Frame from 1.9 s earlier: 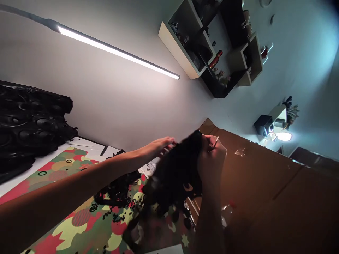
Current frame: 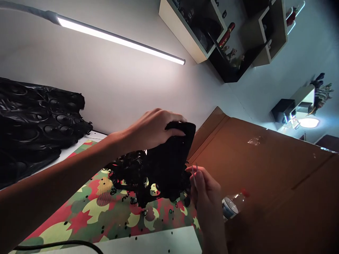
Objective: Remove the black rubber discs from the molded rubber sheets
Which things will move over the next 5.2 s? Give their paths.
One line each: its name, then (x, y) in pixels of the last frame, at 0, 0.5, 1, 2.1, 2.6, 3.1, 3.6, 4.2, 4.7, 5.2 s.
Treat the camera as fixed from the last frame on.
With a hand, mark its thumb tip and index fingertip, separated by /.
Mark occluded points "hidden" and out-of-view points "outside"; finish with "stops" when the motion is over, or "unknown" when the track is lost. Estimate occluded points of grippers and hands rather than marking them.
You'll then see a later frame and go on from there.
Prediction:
perforated black rubber sheet: (168, 164) (163, 171) (155, 182) (157, 185) (151, 184) (150, 184) (149, 185) (151, 186) (149, 171) (140, 183)
metal tweezers: (195, 171) (204, 156) (197, 146) (195, 150) (194, 150) (194, 156) (201, 157) (204, 172) (197, 183) (184, 175)
black rubber disc: hidden hidden hidden hidden (189, 162) (188, 149) (186, 153) (189, 161) (192, 179) hidden
right hand: (197, 169)/(187, 173) (202, 157)/(192, 156) (196, 148)/(196, 170) (196, 150)/(193, 168) (199, 149)/(194, 165) (191, 150)/(185, 168) (197, 155)/(188, 167) (193, 163)/(187, 176) (187, 177)/(190, 190) (180, 175)/(181, 175)

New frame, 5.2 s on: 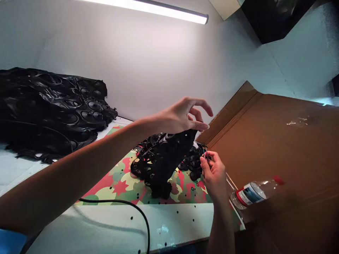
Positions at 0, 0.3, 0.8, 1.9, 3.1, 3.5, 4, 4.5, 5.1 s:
perforated black rubber sheet: (164, 161) (165, 163) (165, 166) (176, 171) (177, 181) (175, 178) (174, 180) (174, 180) (170, 169)
metal tweezers: (206, 157) (203, 156) (204, 154) (215, 155) (210, 158) (214, 155) (209, 155) (207, 155) (200, 164)
left hand: (212, 131)/(212, 119) (212, 136)/(214, 123) (219, 142)/(223, 128) (210, 156)/(220, 134) (207, 168)/(213, 149) (216, 144)/(211, 137) (215, 147)/(213, 137) (210, 145)/(210, 135) (203, 131)/(202, 126)
right hand: (202, 157)/(202, 157) (201, 162)/(197, 152) (203, 159)/(199, 150) (216, 158)/(210, 154) (207, 154)/(203, 156) (214, 160)/(210, 159) (209, 157)/(204, 158) (208, 159)/(206, 159) (200, 169)/(198, 167)

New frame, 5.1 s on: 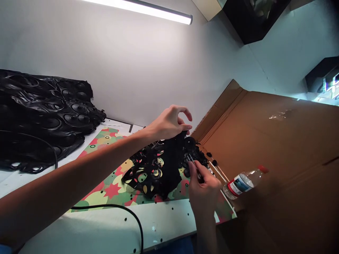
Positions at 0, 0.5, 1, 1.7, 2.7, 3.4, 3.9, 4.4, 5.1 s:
perforated black rubber sheet: (162, 168) (162, 171) (162, 172) (170, 171) (162, 173) (161, 172) (161, 175) stops
metal tweezers: (191, 160) (196, 149) (198, 155) (206, 163) (202, 158) (195, 146) (190, 150) (192, 150) (189, 149)
black rubber disc: hidden (191, 148) (194, 153) (203, 162) hidden hidden hidden hidden hidden
left hand: (192, 129)/(191, 124) (197, 135)/(199, 124) (201, 139)/(205, 127) (202, 130)/(198, 117) (200, 124)/(200, 107) (209, 127)/(208, 111) (206, 132)/(206, 124) (207, 130)/(207, 122) (205, 132)/(205, 124)
right hand: (191, 165)/(189, 163) (195, 152)/(192, 154) (197, 155)/(192, 157) (205, 165)/(199, 174) (196, 153)/(197, 159) (196, 147)/(188, 149) (192, 152)/(186, 158) (195, 149)/(188, 163) (190, 149)/(185, 158)

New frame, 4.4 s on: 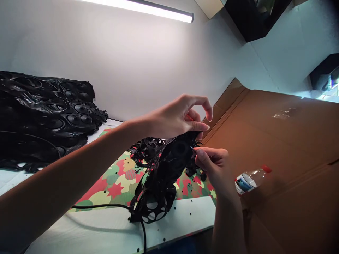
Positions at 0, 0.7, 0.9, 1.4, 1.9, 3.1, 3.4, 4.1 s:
perforated black rubber sheet: (164, 175) (164, 175) (166, 171) (179, 172) (178, 173) (174, 173) (172, 173) (171, 171)
metal tweezers: (194, 150) (191, 148) (197, 143) (211, 138) (207, 141) (207, 142) (201, 140) (207, 154)
black rubber disc: (181, 148) (180, 148) (186, 141) (203, 129) (198, 132) (199, 137) (197, 139) (204, 151)
left hand: (210, 130)/(209, 122) (207, 132)/(207, 124) (208, 126)/(204, 122) (209, 138)/(211, 119) (197, 138)/(203, 118) (204, 131)/(207, 120) (200, 132)/(209, 119) (205, 126)/(209, 107)
right hand: (197, 149)/(190, 163) (192, 149)/(187, 158) (197, 144)/(193, 152) (212, 136)/(206, 142) (206, 138)/(205, 143) (208, 141)/(202, 149) (203, 140)/(199, 150) (208, 157)/(200, 163)

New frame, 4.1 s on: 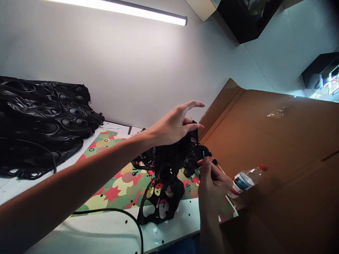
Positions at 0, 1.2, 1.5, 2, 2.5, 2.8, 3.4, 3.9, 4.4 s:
perforated black rubber sheet: (168, 173) (153, 160) (152, 162) (160, 161) (166, 156) (167, 165) (177, 174) (174, 171) (174, 174)
metal tweezers: (204, 155) (194, 146) (182, 149) (183, 151) (191, 152) (197, 152) (205, 140) stops
left hand: (201, 126)/(205, 107) (188, 124)/(193, 103) (196, 133)/(198, 114) (195, 127)/(195, 108) (193, 116)/(187, 102) (192, 119)/(189, 111) (204, 141)/(191, 138) (201, 140)/(199, 132) (203, 150)/(196, 145)
right hand: (205, 157)/(198, 164) (194, 142)/(190, 150) (184, 144)/(179, 153) (184, 151)/(180, 161) (194, 152)/(185, 163) (198, 152)/(191, 157) (206, 142)/(198, 149) (208, 141)/(201, 156) (209, 140)/(202, 144)

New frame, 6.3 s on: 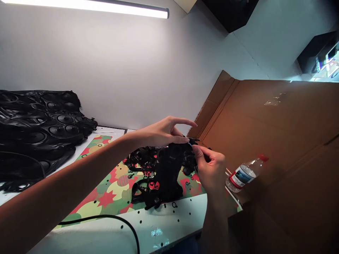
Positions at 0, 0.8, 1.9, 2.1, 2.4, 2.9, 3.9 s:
perforated black rubber sheet: (164, 175) (163, 166) (150, 165) (148, 171) (147, 171) (148, 174) (155, 174)
metal tweezers: (191, 145) (199, 141) (195, 141) (180, 137) (180, 137) (179, 139) (191, 137)
black rubber disc: (186, 147) (197, 138) hidden hidden hidden hidden hidden
left hand: (190, 143)/(198, 128) (188, 115)/(181, 97) (181, 117)/(189, 99) (184, 124)/(193, 106) (185, 125)/(196, 103) (182, 129)/(198, 110) (189, 139)/(183, 133)
right hand: (193, 145)/(189, 151) (200, 142)/(192, 148) (196, 141)/(193, 151) (182, 138)/(178, 148) (181, 137)/(177, 149) (180, 140)/(178, 152) (193, 136)/(189, 144)

